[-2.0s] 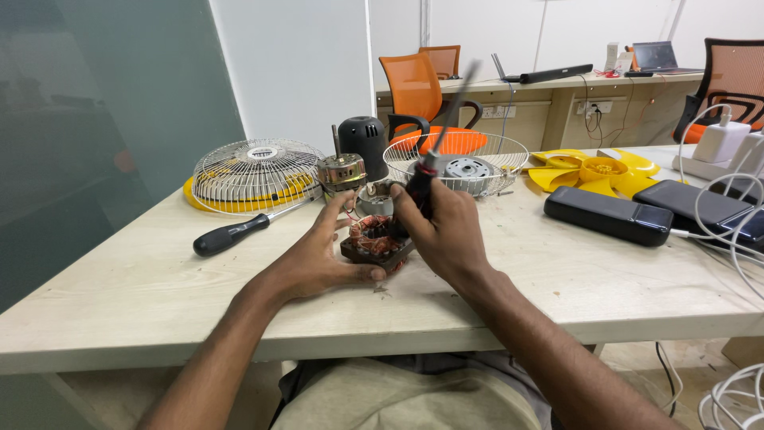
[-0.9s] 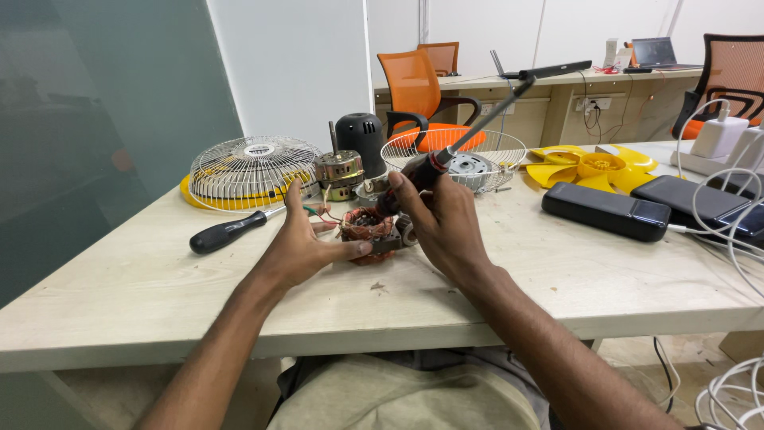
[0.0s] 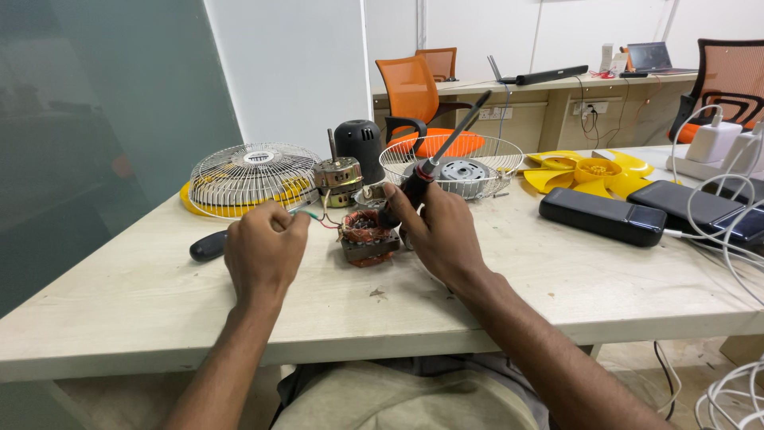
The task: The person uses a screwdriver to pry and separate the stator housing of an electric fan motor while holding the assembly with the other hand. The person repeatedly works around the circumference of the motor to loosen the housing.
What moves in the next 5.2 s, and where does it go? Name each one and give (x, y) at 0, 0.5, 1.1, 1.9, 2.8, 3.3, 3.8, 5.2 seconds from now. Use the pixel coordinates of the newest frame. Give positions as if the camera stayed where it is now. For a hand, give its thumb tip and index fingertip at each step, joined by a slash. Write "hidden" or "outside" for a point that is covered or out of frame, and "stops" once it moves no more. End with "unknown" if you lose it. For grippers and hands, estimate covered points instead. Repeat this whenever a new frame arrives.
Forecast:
red and black screwdriver: (426, 168) (426, 168) (437, 162) (451, 154) (436, 151) (438, 156) (434, 159) (426, 162)
left hand: (293, 226)/(290, 240) (359, 265)/(339, 207) (365, 270)/(347, 247) (364, 275)/(342, 218) (366, 278)/(358, 205) (374, 277)/(358, 205) (386, 281)/(360, 216) (375, 274)/(342, 204)
right hand: (388, 189)/(399, 210) (386, 192)/(399, 209) (399, 184)/(413, 202) (413, 174)/(419, 201) (401, 183)/(414, 200) (401, 182)/(418, 202) (400, 187)/(414, 206) (391, 192)/(403, 210)

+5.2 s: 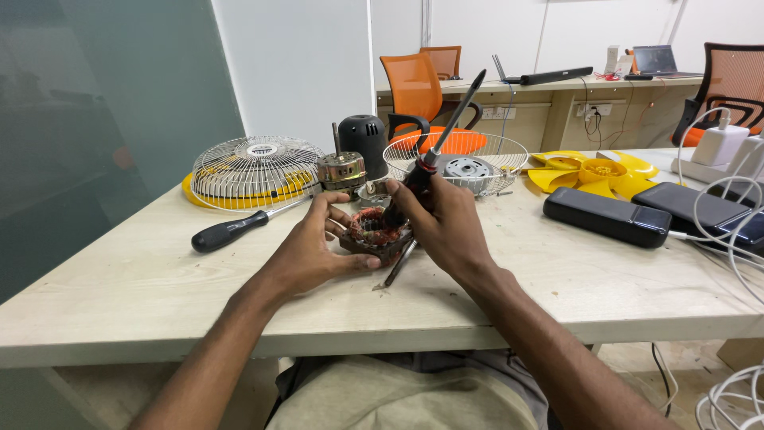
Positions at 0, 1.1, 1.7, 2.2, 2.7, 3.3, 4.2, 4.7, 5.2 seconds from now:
copper-wound motor stator: (375, 236) (361, 232) (357, 237) (355, 235) (356, 235) (346, 235) stops
red and black screwdriver: (430, 159) (450, 159) (439, 164) (418, 178) (415, 185) (406, 190) (413, 180) (411, 184) (409, 189)
left hand: (376, 270)/(344, 199) (374, 271)/(351, 188) (369, 262)/(357, 190) (369, 262)/(363, 198) (361, 238)/(352, 202) (334, 193)/(356, 212) (338, 194)/(360, 215) (335, 193)/(359, 217) (355, 228)/(353, 203)
right hand: (395, 188)/(406, 206) (406, 176)/(406, 193) (396, 185)/(402, 207) (385, 200)/(395, 220) (379, 207)/(389, 219) (374, 217)/(391, 233) (377, 206)/(383, 221) (375, 210)/(380, 221) (377, 214)/(382, 220)

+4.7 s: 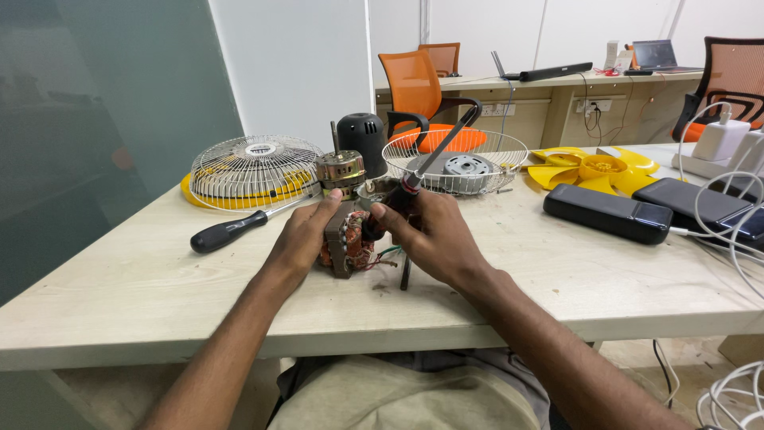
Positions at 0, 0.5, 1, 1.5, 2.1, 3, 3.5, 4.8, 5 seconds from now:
left hand: (334, 192)/(359, 215) (354, 227)/(353, 201) (325, 185)/(348, 201) (337, 187)/(357, 211) (344, 189)/(358, 216) (350, 211)/(355, 205) (336, 189)/(353, 188) (351, 208)/(359, 215) (348, 207)/(358, 214)
right hand: (375, 208)/(380, 219) (377, 213)/(382, 218) (371, 219)/(381, 216) (378, 206)/(387, 214) (378, 221)/(396, 219) (376, 223)/(378, 217) (378, 211)/(380, 205) (386, 205)/(395, 211) (378, 219)/(391, 225)

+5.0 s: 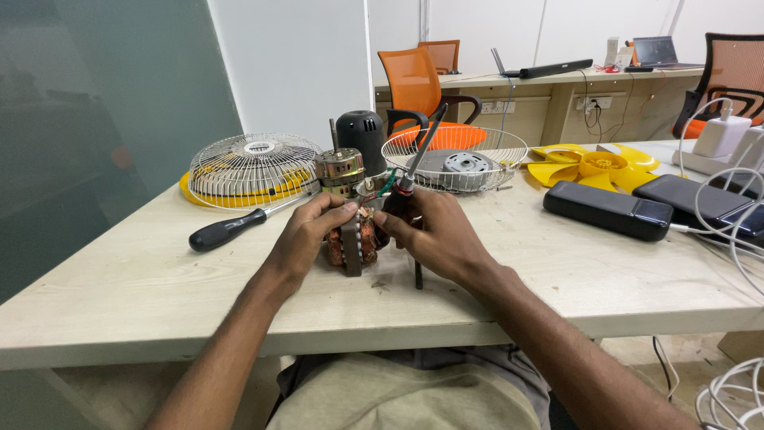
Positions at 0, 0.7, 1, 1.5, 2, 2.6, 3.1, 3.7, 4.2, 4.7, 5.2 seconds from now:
copper-wound motor stator: (351, 241) (348, 242) (349, 240) (346, 226) (332, 216) (329, 220) (333, 220) (331, 221) (329, 218) stops
red and black screwdriver: (405, 184) (438, 156) (441, 156) (464, 142) (428, 189) (416, 242) (401, 240) (389, 236) (382, 231) stops
metal rotor with shaft: (418, 264) (418, 264) (418, 264) (418, 264) (418, 264) (418, 264) (418, 264) (389, 227) (369, 229) stops
left hand: (348, 205)/(357, 212) (345, 204)/(357, 214) (347, 206)/(350, 199) (372, 242)/(346, 193) (353, 232)/(333, 187) (348, 239)/(332, 192) (353, 239)/(331, 192) (356, 238)/(328, 197) (354, 238)/(326, 194) stops
right hand: (378, 217)/(391, 223) (401, 186)/(400, 197) (402, 181)/(404, 191) (437, 159)/(441, 177) (427, 212)/(443, 194) (431, 260)/(427, 238) (408, 256)/(403, 235) (395, 253)/(400, 239) (383, 246)/(393, 235) (388, 244)/(399, 236) (384, 242)/(404, 246)

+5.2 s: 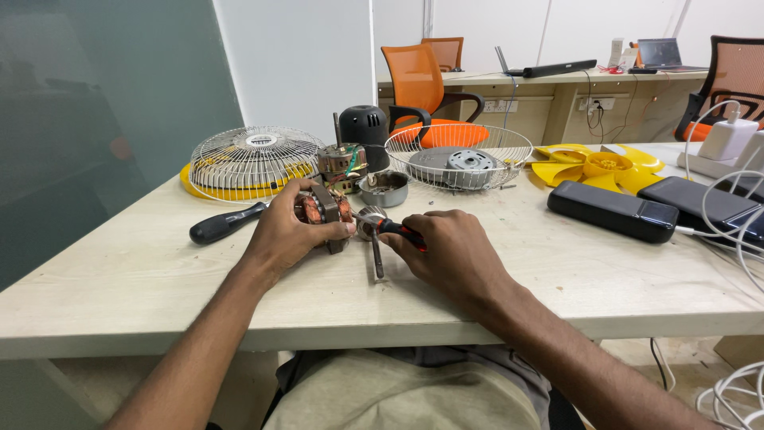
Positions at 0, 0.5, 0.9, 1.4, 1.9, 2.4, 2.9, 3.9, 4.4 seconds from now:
copper-wound motor stator: (325, 213) (325, 214) (324, 214) (319, 219) (300, 225) (296, 227) (295, 226) (322, 217) (320, 215)
red and black screwdriver: (384, 225) (383, 221) (383, 227) (387, 222) (371, 232) (364, 234) (362, 234) (388, 223) (389, 217)
left hand: (351, 231)/(328, 194) (352, 233)/(323, 193) (353, 236)/(319, 192) (337, 231)/(325, 192) (315, 257)/(290, 192) (313, 254)/(285, 212) (319, 253)/(286, 204) (346, 236)/(322, 195) (344, 237)/(319, 196)
right hand: (386, 238)/(406, 243) (389, 239)/(402, 229) (384, 243)/(406, 243) (392, 240)/(408, 228) (386, 254)/(392, 236) (375, 257)/(378, 234) (371, 257)/(383, 240) (402, 234)/(413, 219) (404, 212)/(415, 200)

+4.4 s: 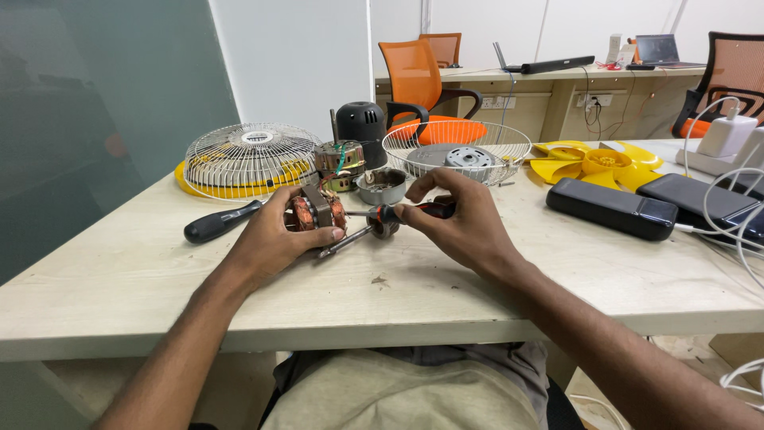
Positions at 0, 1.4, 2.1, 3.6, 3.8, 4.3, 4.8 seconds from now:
copper-wound motor stator: (316, 213) (307, 213) (314, 211) (315, 213) (314, 213) (310, 216) (301, 215)
red and black screwdriver: (387, 215) (368, 215) (373, 227) (379, 229) (377, 220) (374, 219) (364, 219)
left hand: (341, 235)/(316, 194) (333, 231)/(299, 194) (339, 237)/(305, 188) (345, 236)/(306, 189) (341, 236)/(305, 189) (335, 236)/(304, 191) (326, 235)/(289, 196)
right hand: (402, 209)/(413, 197) (389, 233)/(402, 205) (386, 244)/(400, 235) (396, 244)/(396, 223) (394, 235)/(402, 224) (401, 233)/(403, 212) (395, 237)/(404, 208)

